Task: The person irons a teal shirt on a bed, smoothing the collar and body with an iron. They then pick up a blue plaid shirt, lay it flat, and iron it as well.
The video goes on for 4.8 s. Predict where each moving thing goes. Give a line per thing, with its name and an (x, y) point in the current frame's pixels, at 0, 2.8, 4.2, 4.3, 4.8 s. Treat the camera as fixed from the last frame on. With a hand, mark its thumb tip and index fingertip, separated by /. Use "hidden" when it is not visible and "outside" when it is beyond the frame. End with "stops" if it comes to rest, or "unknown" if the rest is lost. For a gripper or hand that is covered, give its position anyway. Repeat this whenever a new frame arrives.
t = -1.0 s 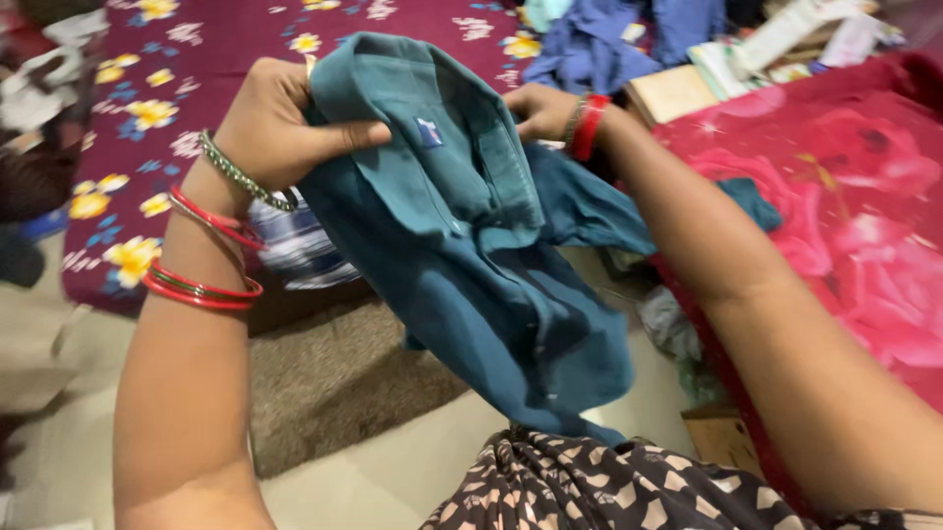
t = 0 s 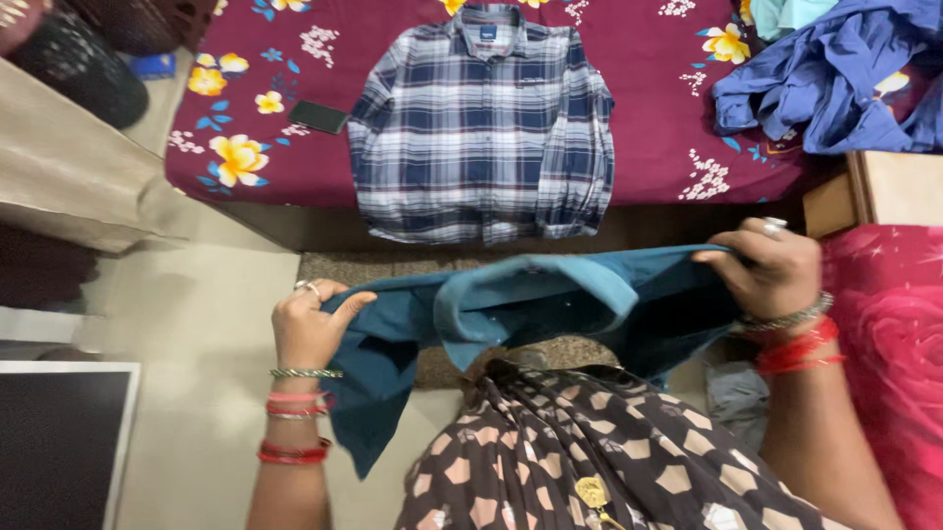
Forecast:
teal button-up shirt: (530, 317) (505, 350) (488, 163) stops
left hand: (375, 298)/(348, 297) (345, 267)/(327, 250) (390, 74)/(386, 73) (389, 73)/(386, 72) (387, 80)/(383, 79)
right hand: (693, 255)/(713, 244) (699, 278)/(709, 272) (538, 54)/(559, 57) (537, 54)/(558, 56) (524, 50)/(540, 49)

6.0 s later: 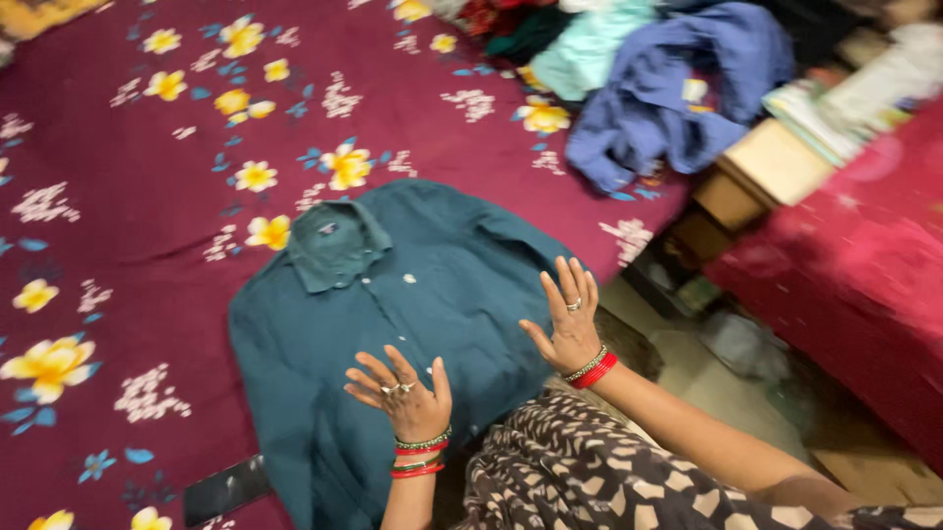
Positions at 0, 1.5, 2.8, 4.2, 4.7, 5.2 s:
periwinkle blue garment: (670, 91) (670, 91) (688, 160) (569, 150) stops
mint green garment: (589, 52) (589, 52) (589, 52) (650, 75) (625, 127) (625, 127)
white garment: hidden hidden outside (708, 41) (671, 105) (671, 105)
left hand: (439, 359)/(385, 348) (853, 258)/(854, 182) (694, 154)/(664, 166) (674, 157)/(657, 147) (862, 101)/(822, 34) outside
right hand: (522, 322)/(545, 273) (881, 265)/(938, 220) (795, 83)/(803, 69) outside outside outside

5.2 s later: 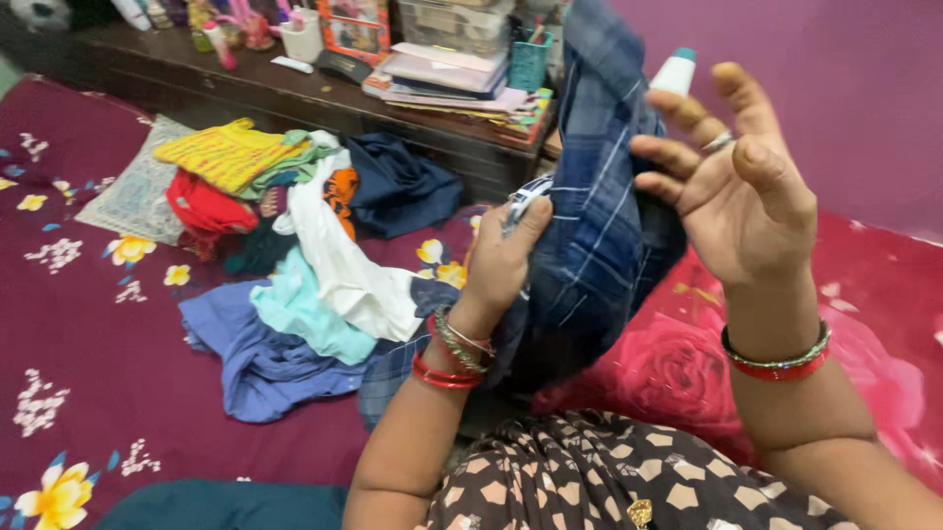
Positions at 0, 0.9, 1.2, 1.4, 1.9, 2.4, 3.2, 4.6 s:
dark blue plaid shirt: (589, 236) outside outside outside outside outside outside (722, 326)
left hand: (544, 204)/(556, 213) (825, 473)/(814, 450) (788, 479)/(807, 464) (824, 514)/(841, 483) outside outside (928, 520)/(911, 506) (857, 243)/(866, 217)
right hand: (739, 149)/(706, 92) (917, 512)/(914, 481) outside outside outside outside outside (848, 396)/(834, 397)

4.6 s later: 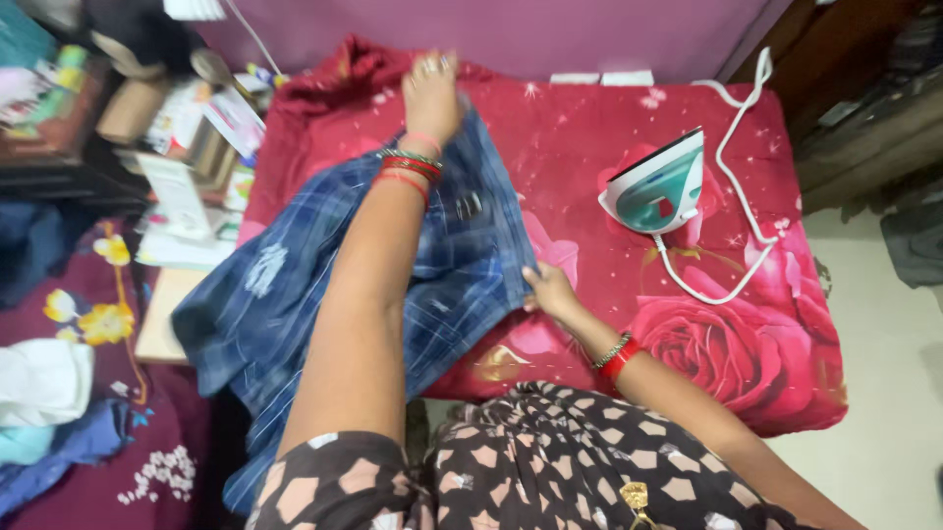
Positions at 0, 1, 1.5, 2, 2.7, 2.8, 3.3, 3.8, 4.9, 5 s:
teal and white iron: (656, 188) (653, 167) (557, 246) (518, 165) (523, 194) (515, 163) (548, 266) (499, 146) (511, 200) (532, 254)
left hand: (462, 97)/(455, 58) (531, 298)/(525, 253) (512, 302)/(486, 250) (506, 292)/(489, 260) (508, 303)/(494, 267) (507, 304)/(493, 267) (507, 303)/(492, 265) (502, 304)/(487, 268) stops
right hand: (521, 268)/(516, 270) (659, 204)/(672, 189) (585, 253)/(599, 260) (534, 163)/(550, 162) (550, 203)/(569, 196) (534, 160)/(552, 154) (582, 280)/(603, 278) (503, 131)/(526, 129) (531, 199)/(539, 200) (557, 260)/(563, 252)

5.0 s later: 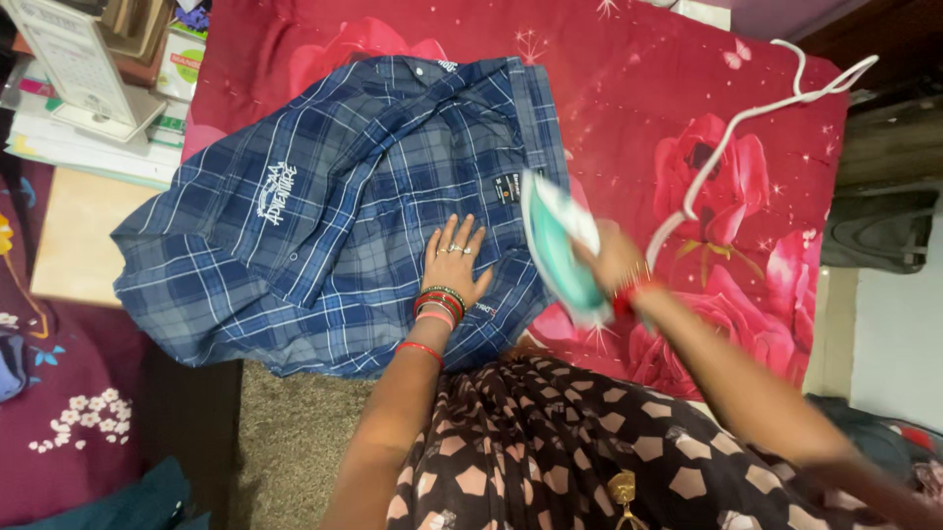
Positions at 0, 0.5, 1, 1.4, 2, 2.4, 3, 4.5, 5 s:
dark blue plaid shirt: (354, 218) (354, 218) (354, 218) (354, 218) (354, 218) (354, 218) (354, 218) (463, 246) (624, 220)
teal and white iron: (564, 247) (560, 136) (578, 299) (560, 172) (571, 211) (631, 261) (697, 98) (859, 206) (859, 206)
left hand: (490, 270)/(481, 226) (492, 269)/(484, 226) (488, 267)/(480, 226) (488, 261)/(479, 220) (489, 232)/(479, 205) (592, 188)/(583, 136) (584, 179)/(575, 127) (521, 357)/(494, 293) (242, 226)/(263, 166)
right hand: (572, 238)/(578, 227) (566, 110)/(583, 109) (585, 296)/(605, 292) (572, 154)/(588, 154) (580, 194)/(600, 183) (660, 243)/(682, 251) (732, 75)/(750, 82) (784, 272)/(759, 268) outside

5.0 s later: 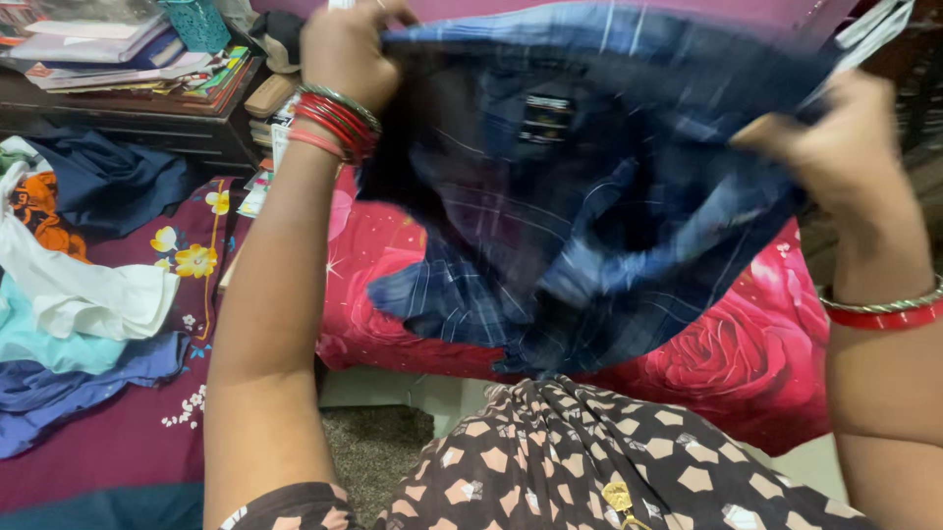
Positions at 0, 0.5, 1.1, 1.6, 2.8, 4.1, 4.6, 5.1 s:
dark blue plaid shirt: (582, 191) (615, 116) (541, 264) (516, 291) (502, 198) (509, 225) (533, 237) (532, 256)
left hand: (399, 47)/(408, 24) (430, 48)/(424, 3) (562, 276)/(558, 248) (510, 260)/(487, 224) (435, 212)/(419, 203) (570, 299)/(572, 287) (584, 301)/(586, 302) (626, 317)/(627, 303)
right hand: (756, 128)/(766, 120) (741, 99)/(725, 85) (655, 246)/(612, 243) (609, 213)/(590, 214) (453, 55)/(453, 39) (616, 157)/(621, 144) (559, 243)/(569, 209) (678, 264)/(673, 268)

